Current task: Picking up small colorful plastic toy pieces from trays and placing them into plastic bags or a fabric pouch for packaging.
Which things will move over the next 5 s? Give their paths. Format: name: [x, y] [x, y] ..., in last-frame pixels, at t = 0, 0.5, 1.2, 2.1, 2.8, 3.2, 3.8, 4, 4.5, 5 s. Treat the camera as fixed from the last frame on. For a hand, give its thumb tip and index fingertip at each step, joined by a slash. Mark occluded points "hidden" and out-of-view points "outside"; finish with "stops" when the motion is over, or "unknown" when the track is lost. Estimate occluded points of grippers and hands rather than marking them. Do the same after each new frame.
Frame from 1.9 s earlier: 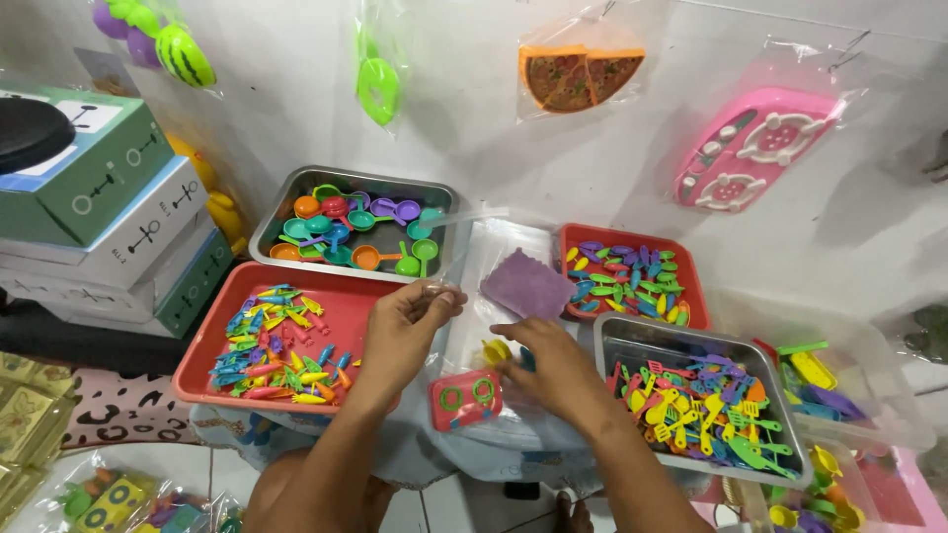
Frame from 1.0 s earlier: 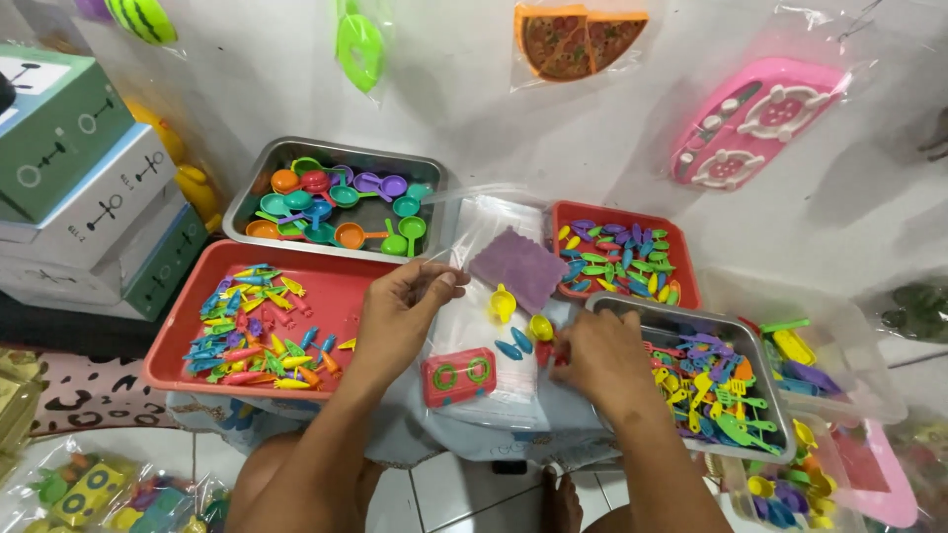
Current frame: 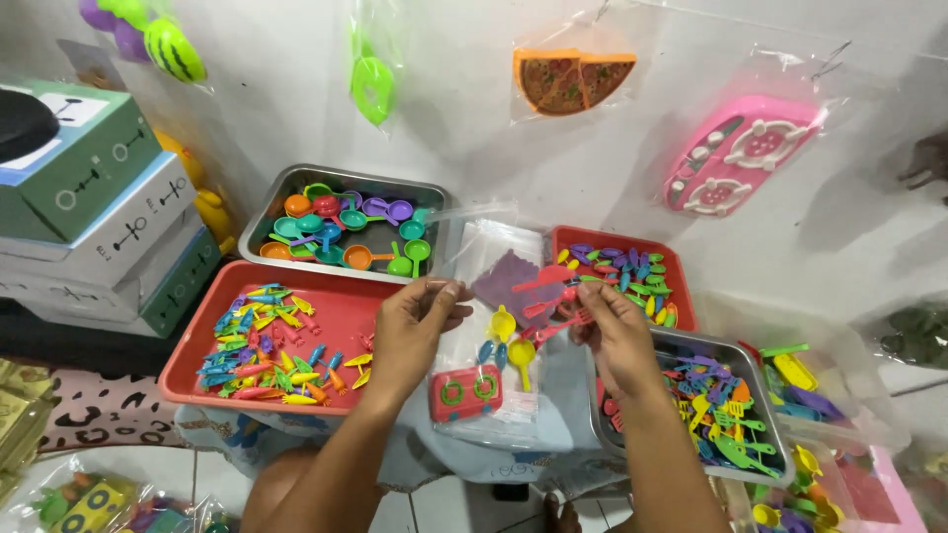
clear plastic bag: [474, 315] [493, 336] [498, 343] [493, 369] [507, 354] [526, 347] [520, 353] [515, 362] [509, 371] [511, 359]
red toy stove with green burners: [467, 392] [492, 392] [489, 389] [458, 435] [482, 417] [488, 404] [482, 418] [479, 431] [478, 432] [483, 420]
bunch of red toy utensils: [550, 301] [516, 294] [530, 333] [529, 341] [569, 290] [590, 296] [574, 291] [558, 310] [542, 335] [531, 315]
left hand: [455, 288]/[463, 286] [481, 294]/[498, 309] [513, 341]/[512, 306] [504, 326]/[514, 310] [520, 283]/[532, 275] [528, 315]/[529, 304] [545, 339]/[546, 325] [536, 336]/[539, 322] [533, 325]/[537, 317] [537, 347]/[542, 323]
right hand: [583, 288]/[572, 296] [523, 326]/[533, 313] [553, 322]/[556, 324] [553, 329]/[550, 331] [598, 284]/[597, 286] [623, 285]/[620, 283] [604, 292]/[606, 286] [583, 301]/[583, 298] [546, 319]/[541, 313] [556, 307]/[555, 301]

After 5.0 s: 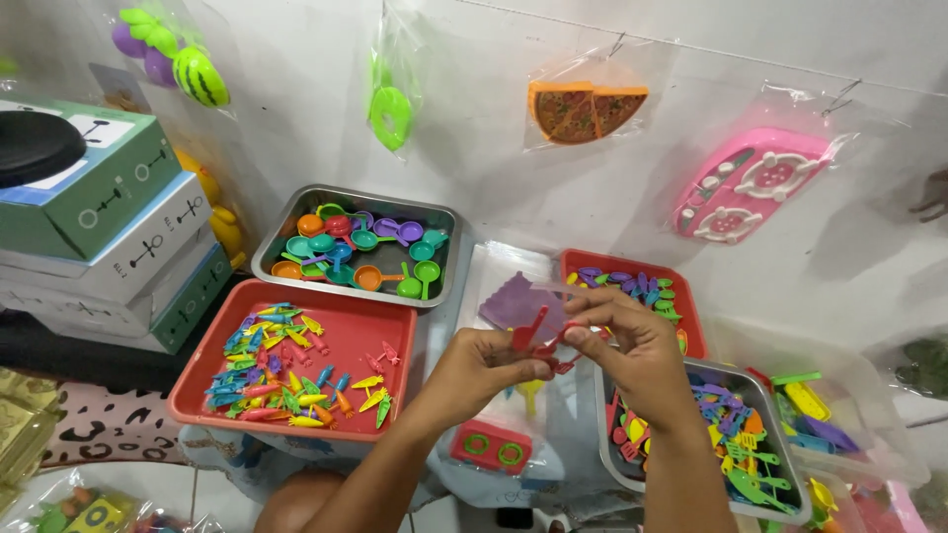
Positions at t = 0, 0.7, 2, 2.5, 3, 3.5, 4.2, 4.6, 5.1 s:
clear plastic bag: [521, 385] [524, 385] [540, 346] [540, 349] [531, 346] [532, 344] [528, 339] [534, 337] [554, 306]
red toy stove with green burners: [492, 447] [490, 450] [505, 418] [507, 411] [512, 393] [501, 399] [499, 395] [505, 389] [512, 365]
bunch of red toy utensils: [542, 341] [533, 354] [541, 340] [540, 340] [531, 344] [529, 357] [520, 360] [524, 356] [529, 335]
left hand: [547, 373]/[552, 348] [549, 369]/[550, 351] [548, 379]/[550, 365] [546, 372]/[546, 360] [529, 334]/[533, 347] [526, 341]/[534, 329] [527, 343]/[532, 324] [513, 377]/[514, 326] [519, 387]/[515, 335]
right hand: [567, 334]/[567, 328] [548, 343]/[548, 325] [568, 332]/[571, 295] [566, 328]/[565, 317] [565, 326]/[564, 314] [553, 340]/[554, 318] [533, 355]/[533, 339] [551, 341]/[549, 327] [555, 344]/[561, 323]

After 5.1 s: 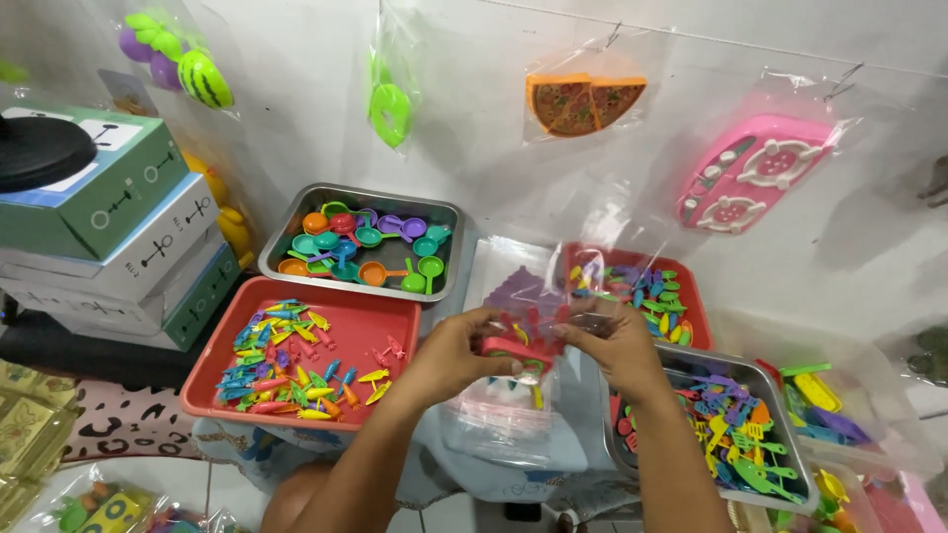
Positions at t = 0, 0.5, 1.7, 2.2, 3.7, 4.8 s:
clear plastic bag: [555, 296] [553, 299] [546, 312] [550, 318] [537, 323] [538, 318]
bunch of red toy utensils: [530, 326] [528, 315] [531, 318] [538, 327] [535, 313] [546, 311]
left hand: [521, 376]/[517, 325] [526, 368]/[525, 339] [524, 373]/[525, 345] [520, 384]/[527, 340] [519, 375]/[523, 320] [519, 380]/[522, 340]
right hand: [557, 334]/[563, 313] [534, 338]/[547, 318] [564, 325]/[570, 314] [557, 338]/[568, 316] [546, 331]/[555, 314] [536, 327]/[541, 314]

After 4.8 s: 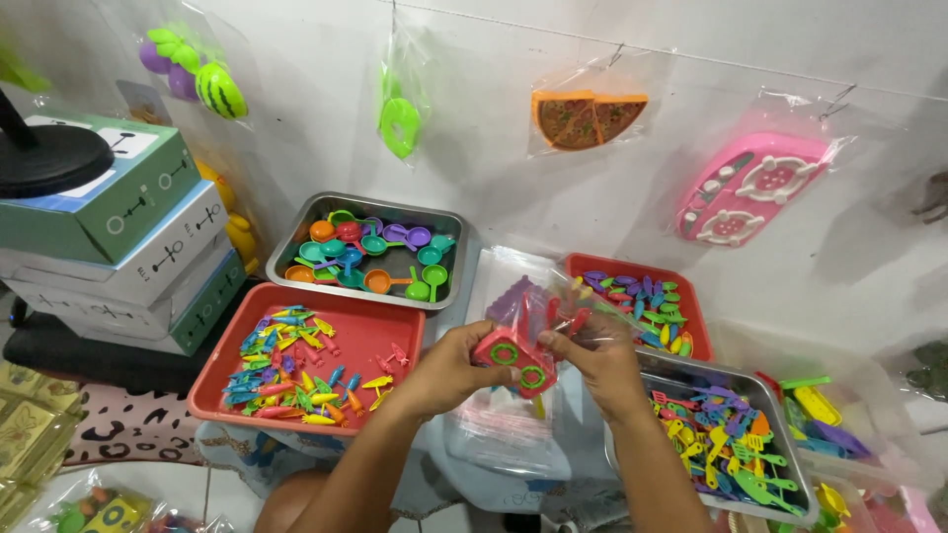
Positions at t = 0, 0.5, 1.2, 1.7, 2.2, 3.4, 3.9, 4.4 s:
clear plastic bag: [541, 326] [540, 324] [539, 332] [544, 334] [543, 330] [552, 336] [564, 340] [562, 334]
red toy stove with green burners: [515, 361] [508, 358] [508, 365] [501, 368] [500, 365] [518, 369] [535, 365] [540, 358]
bunch of red toy utensils: [548, 318] [539, 321] [532, 323] [532, 329] [531, 327] [536, 328] [546, 332] [547, 328]
left hand: [521, 386]/[524, 348] [523, 378]/[523, 346] [516, 386]/[519, 345] [505, 394]/[520, 352] [508, 386]/[517, 341] [519, 392]/[530, 344] [532, 381]/[542, 330] [533, 367]/[538, 315]
right hand: [538, 335]/[543, 321] [543, 329]/[544, 320] [561, 322]/[553, 301] [558, 336]/[569, 318] [556, 323]/[568, 314] [563, 334]/[566, 317] [566, 344]/[567, 330] [578, 326]/[567, 313]

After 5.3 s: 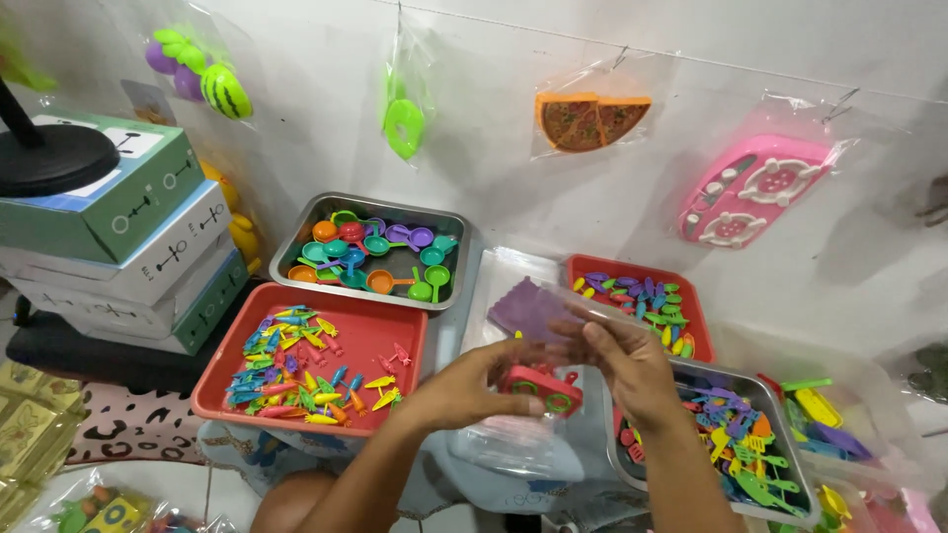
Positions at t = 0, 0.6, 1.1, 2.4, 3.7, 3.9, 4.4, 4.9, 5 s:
clear plastic bag: [560, 352] [485, 372] [474, 371] [474, 366] [494, 370] [498, 372] [501, 364] [521, 332] [525, 329]
red toy stove with green burners: [539, 391] [482, 423] [475, 416] [472, 413] [475, 411] [480, 415] [488, 421] [507, 380] [513, 373]
bunch of red toy utensils: [552, 372] [482, 400] [468, 393] [466, 392] [480, 383] [485, 386] [489, 398] hidden hidden
yellow toy pot: hidden [517, 346] [517, 346] [587, 281] [528, 322] [514, 327] [502, 327] [516, 319] [518, 320]
left hand: [547, 412]/[556, 357] [483, 317]/[498, 295] [469, 297]/[489, 284] [487, 299]/[486, 289] [523, 336]/[525, 304] [528, 348]/[534, 311] [502, 318]/[510, 294] [532, 388]/[541, 334] [530, 368]/[538, 331]
right hand: [588, 327]/[568, 301] [528, 388]/[507, 352] [540, 362]/[532, 348] [606, 298]/[618, 278] [550, 319]/[547, 307] [533, 335]/[529, 324] [529, 339]/[530, 310] [560, 318]/[561, 309] [565, 317]/[564, 307]

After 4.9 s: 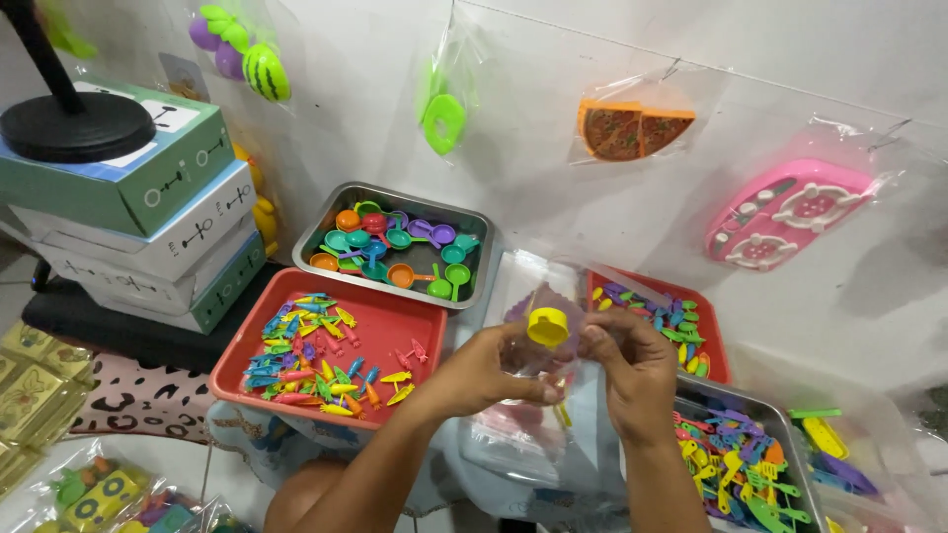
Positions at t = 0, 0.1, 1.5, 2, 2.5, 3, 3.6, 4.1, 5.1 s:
clear plastic bag: [548, 341] [552, 338] [545, 318] [530, 312] [510, 254] [518, 303] [584, 337] [599, 363] [541, 327]
red toy stove with green burners: [530, 388] [537, 382] [563, 382] [528, 371] [505, 343] [521, 351] [509, 369] [523, 398] [520, 367]
yellow toy pot: [547, 327] [548, 329] [533, 349] [520, 327] [487, 300] [500, 318] [525, 365] [535, 382] [507, 322]
yellow toy frying pan: [556, 394] [556, 394] [556, 394] [556, 394] [556, 388] [586, 379] [733, 328] [624, 378] [547, 329]
left hand: [558, 399]/[567, 344] [556, 378]/[564, 341] [552, 387]/[547, 313] [533, 342]/[536, 317] [510, 326]/[501, 297] [522, 339]/[522, 305] [538, 390]/[545, 367] [541, 407]/[552, 391] [539, 340]/[527, 329]
right hand: [590, 330]/[591, 321] [594, 330]/[594, 319] [569, 340]/[569, 329] [566, 343]/[566, 331] [556, 406]/[570, 405] [603, 382]/[598, 375] [784, 345]/[773, 335] [669, 351]/[650, 340] [582, 334]/[591, 296]

